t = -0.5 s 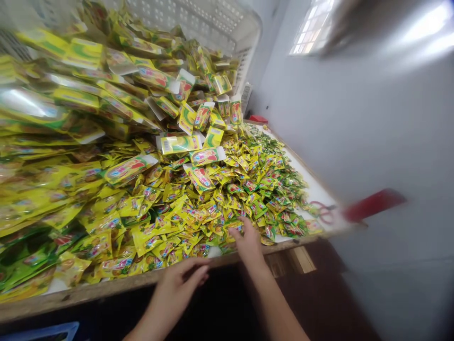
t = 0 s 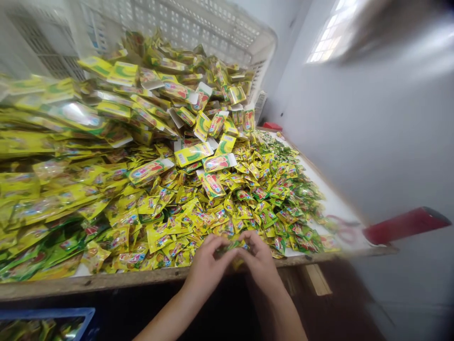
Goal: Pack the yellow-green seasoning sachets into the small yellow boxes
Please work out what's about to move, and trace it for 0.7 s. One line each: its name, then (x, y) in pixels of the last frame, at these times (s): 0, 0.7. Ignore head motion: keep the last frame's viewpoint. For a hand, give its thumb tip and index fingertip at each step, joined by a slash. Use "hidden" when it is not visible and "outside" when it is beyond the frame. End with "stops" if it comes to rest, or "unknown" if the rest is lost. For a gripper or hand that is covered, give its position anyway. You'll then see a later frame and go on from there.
yellow-green seasoning sachet: (231, 246) (212, 240)
left hand: (237, 248)/(235, 247) (216, 251)/(214, 245)
right hand: (238, 248)/(239, 240) (216, 243)/(224, 231)

